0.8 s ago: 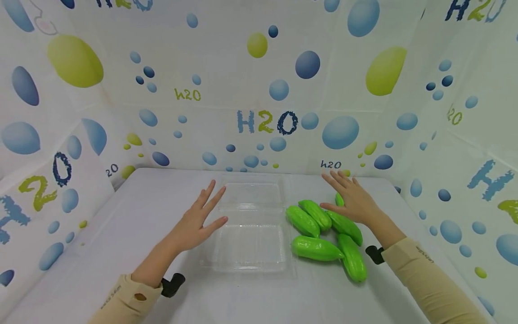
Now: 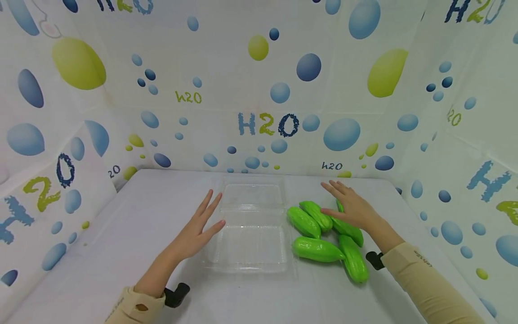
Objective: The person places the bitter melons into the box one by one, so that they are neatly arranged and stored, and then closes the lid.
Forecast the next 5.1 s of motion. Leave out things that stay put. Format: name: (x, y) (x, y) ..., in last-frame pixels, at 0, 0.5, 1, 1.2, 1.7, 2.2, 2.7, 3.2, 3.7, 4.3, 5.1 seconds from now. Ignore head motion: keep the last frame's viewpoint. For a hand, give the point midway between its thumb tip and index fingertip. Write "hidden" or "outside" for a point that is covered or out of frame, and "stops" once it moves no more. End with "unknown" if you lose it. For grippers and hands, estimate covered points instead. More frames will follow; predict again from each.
green bitter melon: (316, 215) (316, 215) (316, 215) (316, 215) (316, 215) (316, 215) (316, 215) (316, 215) (315, 213) (318, 211) (324, 203)
right hand: (315, 198) (315, 201) (315, 207) (315, 209) (315, 213) (313, 215) (312, 215) (312, 215) (313, 214) (315, 210) (321, 203)

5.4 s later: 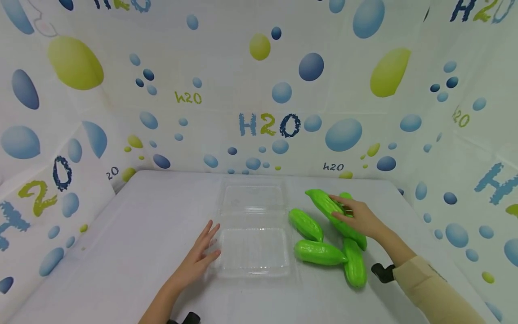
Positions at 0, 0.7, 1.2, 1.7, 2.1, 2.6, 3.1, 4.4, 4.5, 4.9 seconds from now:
green bitter melon: (326, 205) (320, 205) (314, 205) (302, 208) (289, 214) (269, 224) (259, 228) (243, 242) (242, 243) (237, 245)
right hand: (323, 205) (319, 207) (314, 207) (303, 211) (289, 216) (269, 226) (257, 230) (238, 242) (237, 243) (232, 247)

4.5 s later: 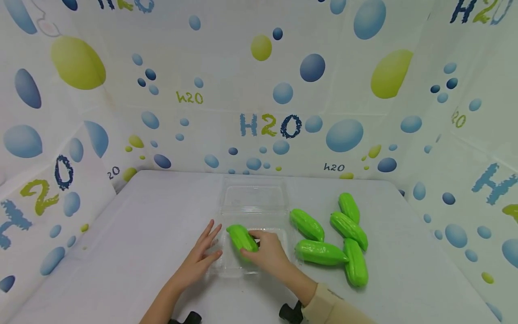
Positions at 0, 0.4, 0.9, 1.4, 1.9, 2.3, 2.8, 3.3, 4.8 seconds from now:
green bitter melon: (243, 242) (239, 245) (230, 248) stops
right hand: (238, 242) (233, 246) (227, 248) (225, 247) (224, 246) (226, 244) (232, 237) (244, 233) (300, 203)

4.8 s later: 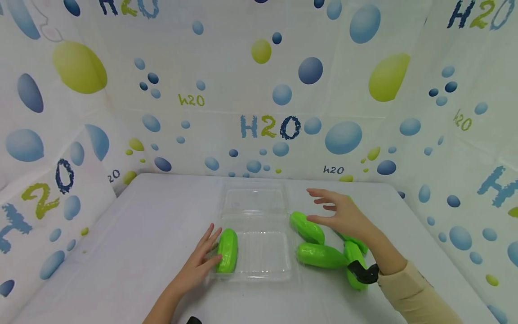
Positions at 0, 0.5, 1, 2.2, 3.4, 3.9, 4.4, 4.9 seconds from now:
green bitter melon: (308, 228) (308, 228) (308, 228) (308, 228) (310, 218) (312, 211) (312, 207) (304, 207)
right hand: (301, 205) (309, 201) (308, 208) (304, 221) (308, 221) (310, 214) (311, 210) (302, 210)

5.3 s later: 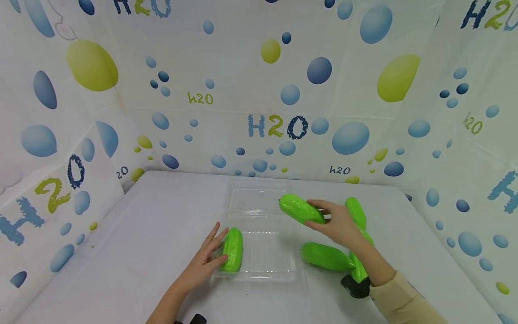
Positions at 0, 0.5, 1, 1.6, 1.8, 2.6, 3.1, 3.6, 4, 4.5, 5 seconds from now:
green bitter melon: (302, 210) (287, 214) (278, 217) (273, 223) (272, 226) (270, 233) stops
right hand: (299, 213) (285, 216) (277, 218) (270, 223) (269, 225) (266, 233) (266, 233) (267, 233) (267, 232) (270, 224) (272, 218)

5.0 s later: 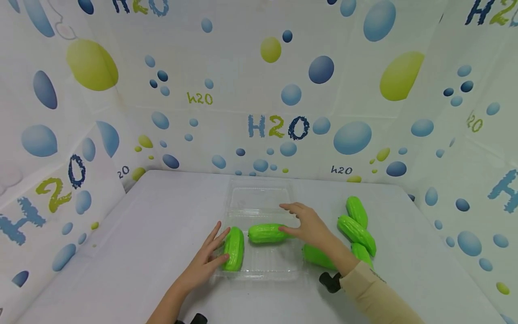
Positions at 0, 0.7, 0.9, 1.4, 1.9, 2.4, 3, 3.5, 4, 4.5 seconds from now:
right hand: (272, 218) (278, 215) (281, 215) (290, 217) (298, 221) (306, 224) (314, 228) (321, 232) (321, 238) (320, 245)

